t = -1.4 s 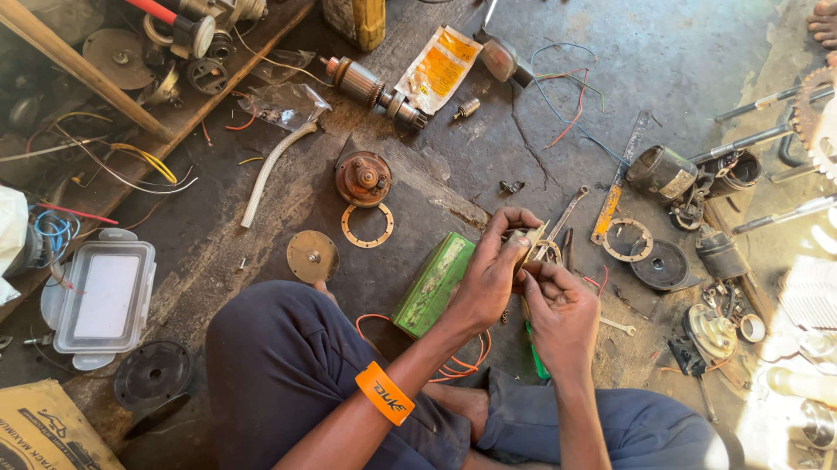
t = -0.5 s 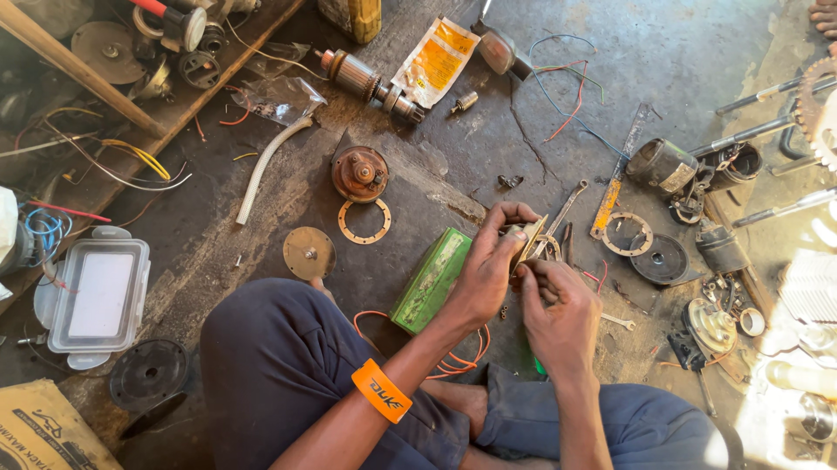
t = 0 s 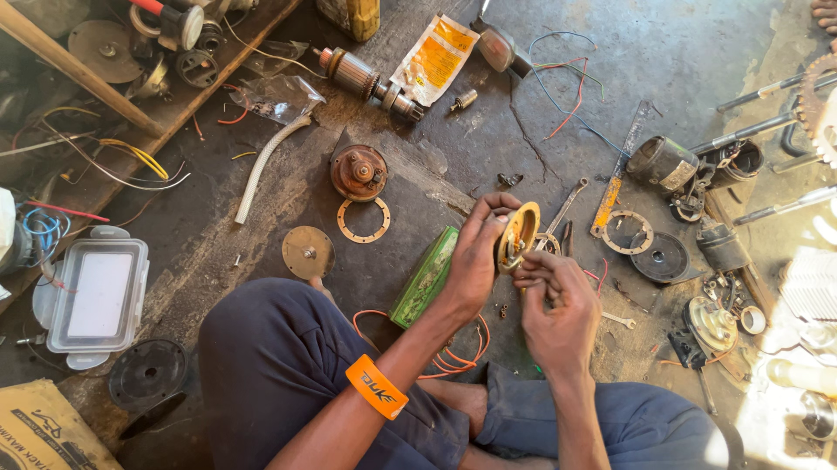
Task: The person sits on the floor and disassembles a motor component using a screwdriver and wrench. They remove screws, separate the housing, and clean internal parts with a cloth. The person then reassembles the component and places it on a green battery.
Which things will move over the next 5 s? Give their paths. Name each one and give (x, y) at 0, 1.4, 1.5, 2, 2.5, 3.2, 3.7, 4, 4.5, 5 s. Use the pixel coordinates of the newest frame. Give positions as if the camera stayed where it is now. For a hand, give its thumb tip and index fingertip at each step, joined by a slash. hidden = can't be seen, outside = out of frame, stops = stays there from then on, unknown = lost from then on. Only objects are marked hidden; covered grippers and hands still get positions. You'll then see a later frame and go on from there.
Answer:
round brass horn housing: (518, 236) (508, 240) (505, 241) (515, 229) (505, 222) (500, 223) (511, 223) (527, 237) (536, 278) (535, 271)
small steel wrench: (615, 319) (615, 319) (615, 319) (602, 311) (615, 317) (621, 306) (603, 308) (590, 254) (544, 249) (553, 247)
left hand: (501, 218)/(514, 209) (490, 221)/(504, 211) (487, 218)/(502, 210) (492, 200)/(520, 193) (483, 195)/(509, 187) (476, 196)/(505, 189) (489, 196)/(515, 189) (507, 208)/(538, 204) (528, 226)/(558, 236) (531, 222)/(561, 238)
right hand: (537, 281)/(524, 258) (526, 285)/(514, 257) (520, 284)/(511, 255) (602, 316)/(602, 294) (615, 310)/(615, 311) (626, 320)/(624, 308) (598, 304)/(597, 300) (587, 262)/(616, 212) (554, 252)/(573, 202) (555, 254)/(578, 223)

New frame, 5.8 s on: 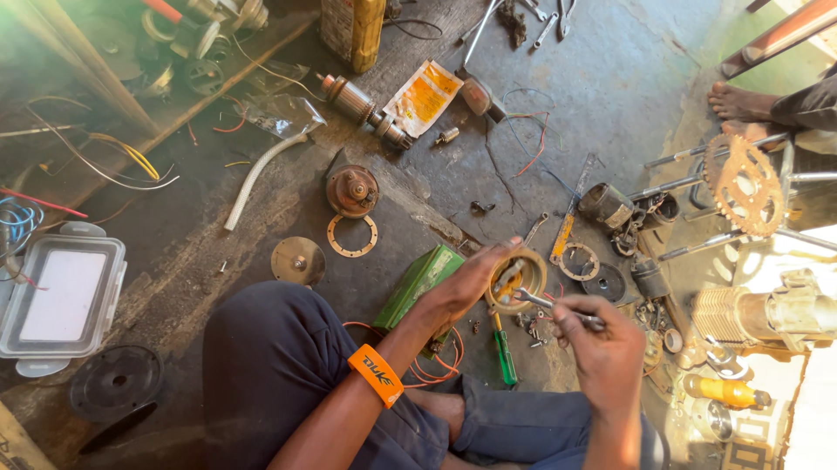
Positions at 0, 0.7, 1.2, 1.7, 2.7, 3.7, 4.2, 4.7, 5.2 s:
round brass horn housing: (515, 281) (511, 289) (517, 277) (524, 263) (521, 346) (525, 299) (527, 279) (526, 276) (528, 332)
small steel wrench: (552, 307) (524, 294) (519, 316) (535, 329) (530, 304) (539, 315) (527, 317) (509, 326) (566, 330)
left hand: (515, 239)/(531, 271) (513, 242)/(533, 281) (508, 243)/(528, 267) (510, 231)/(526, 253) (543, 284)/(543, 326) (523, 250)/(536, 294) (517, 245)/(536, 270) (515, 252)/(530, 255) (541, 288)/(551, 310)
right hand: (556, 313)/(555, 303) (530, 292)/(531, 293) (536, 343)/(534, 336) (569, 361)/(566, 358) (549, 285)/(548, 262) (564, 325)/(567, 326) (544, 336)/(537, 336) (513, 337)/(494, 341) (585, 339)/(582, 328)

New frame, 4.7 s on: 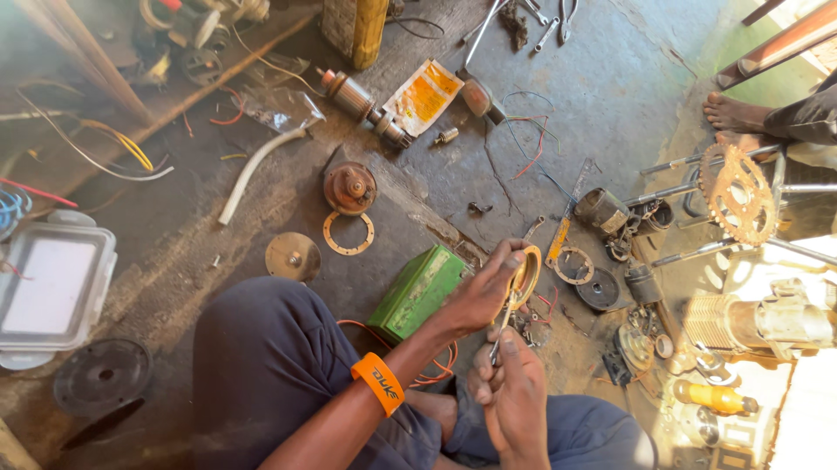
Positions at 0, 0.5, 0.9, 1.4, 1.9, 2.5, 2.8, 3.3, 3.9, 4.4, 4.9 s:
round brass horn housing: (522, 278) (522, 334) (522, 361) (517, 367) (523, 336) (533, 303) (528, 287) (527, 283) (539, 293) (541, 333) (529, 345)
small steel wrench: (504, 328) (560, 333) (544, 326) (526, 328) (546, 313) (547, 317) (525, 313) (517, 315) (584, 335) (565, 304) (563, 306)
left hand: (512, 255)/(526, 258) (537, 291)/(546, 313) (544, 320)/(539, 354) (543, 329)/(535, 359) (544, 300)/(546, 335) (533, 265)/(544, 294) (519, 248)/(529, 274) (516, 240)/(542, 257) (546, 254)/(561, 287) (558, 290)/(581, 343) (559, 306)/(572, 375)
right hand: (508, 339)/(489, 342) (580, 343)/(576, 332) (559, 320)/(555, 316) (536, 325)/(539, 317) (564, 304)/(554, 301) (573, 319)/(562, 324) (546, 328)/(531, 340) (525, 337)/(502, 330) (607, 348)/(611, 341) (598, 298)/(602, 272) (591, 291)/(591, 272)

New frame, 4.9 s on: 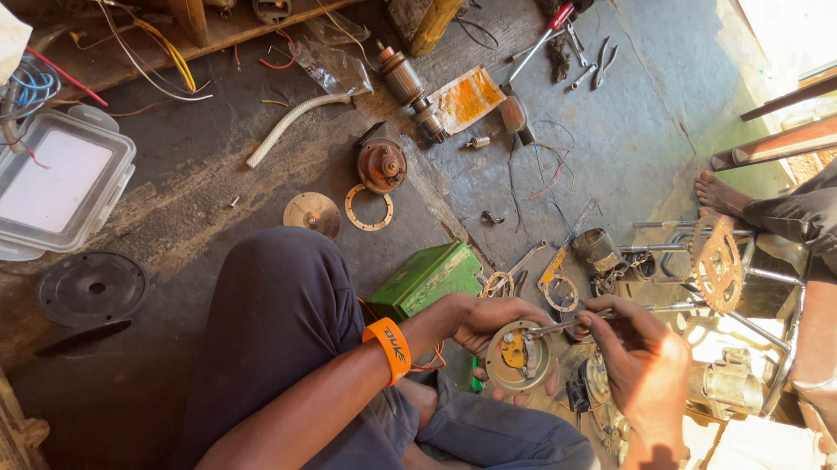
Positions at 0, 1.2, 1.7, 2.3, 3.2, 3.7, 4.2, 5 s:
round brass horn housing: (519, 355) (525, 344) (521, 349) (514, 343) (512, 332) (514, 283) (501, 283) (499, 281)
small steel wrench: (560, 326) (565, 330) (558, 334) (547, 334) (534, 334) (474, 358) (428, 356) (428, 356)
left hand: (556, 325)/(553, 392) (550, 312)/(553, 351) (551, 315)/(545, 374) (540, 311)/(535, 340) (538, 304)/(538, 328) (525, 262)/(532, 265) (503, 257)/(518, 265) (497, 258)/(511, 261)
right hand: (589, 319)/(593, 302) (594, 329)/(588, 331) (580, 339)/(573, 338) (564, 333)/(558, 354) (545, 337)/(530, 356) (479, 371)/(471, 383) (493, 361)/(483, 360) (474, 354)/(468, 355)

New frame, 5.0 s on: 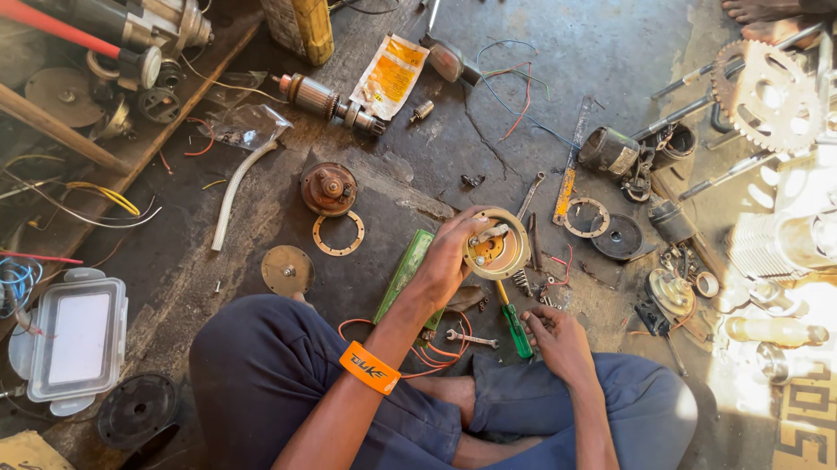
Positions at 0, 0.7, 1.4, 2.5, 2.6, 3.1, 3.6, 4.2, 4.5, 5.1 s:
round brass horn housing: (496, 243) (494, 246) (495, 245) (492, 239) (493, 238) (480, 233) (434, 196) (429, 195) (464, 224) (459, 235)
left hand: (482, 221)/(500, 216) (482, 219)/(498, 219) (486, 218)/(500, 220) (481, 215)/(493, 216) (481, 215)/(493, 216) (476, 218)/(488, 210) (429, 185)/(422, 172) (432, 201)/(421, 181) (461, 221)/(452, 209) (456, 251)/(479, 206)
right hand: (526, 316)/(523, 319) (524, 317)/(524, 320) (523, 318)/(523, 321) (523, 319)/(523, 323) (523, 319)/(523, 323) (526, 317)/(527, 318) (524, 316)/(526, 320) (478, 326)/(476, 326) (499, 299)/(488, 297) (498, 296)/(488, 296)

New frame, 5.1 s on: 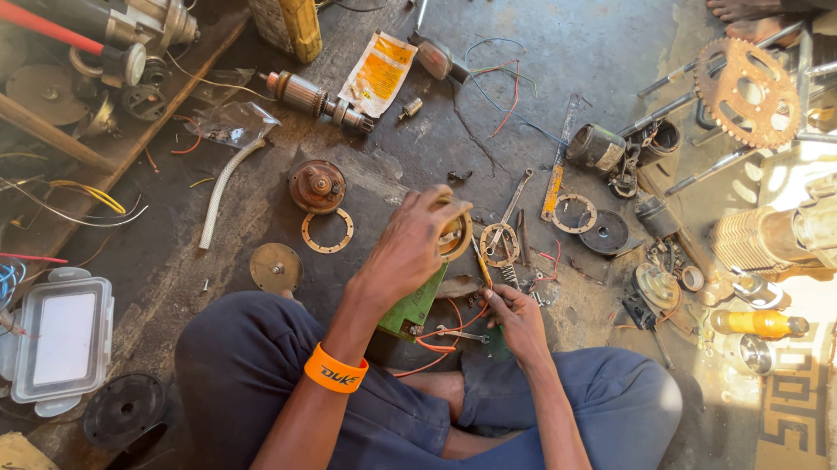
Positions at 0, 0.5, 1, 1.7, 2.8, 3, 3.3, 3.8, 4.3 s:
round brass horn housing: (447, 231) (435, 229) (437, 230) (432, 239) (431, 232) stops
left hand: (445, 247)/(466, 202) (433, 266)/(445, 196) (427, 264)/(442, 193) (429, 276)/(442, 227) (435, 263)/(431, 180) stops
right hand: (488, 292)/(478, 292) (486, 294)/(477, 295) (492, 290)/(478, 291) (485, 291)/(470, 292) (468, 297)/(464, 285) (465, 293)/(461, 281) stops

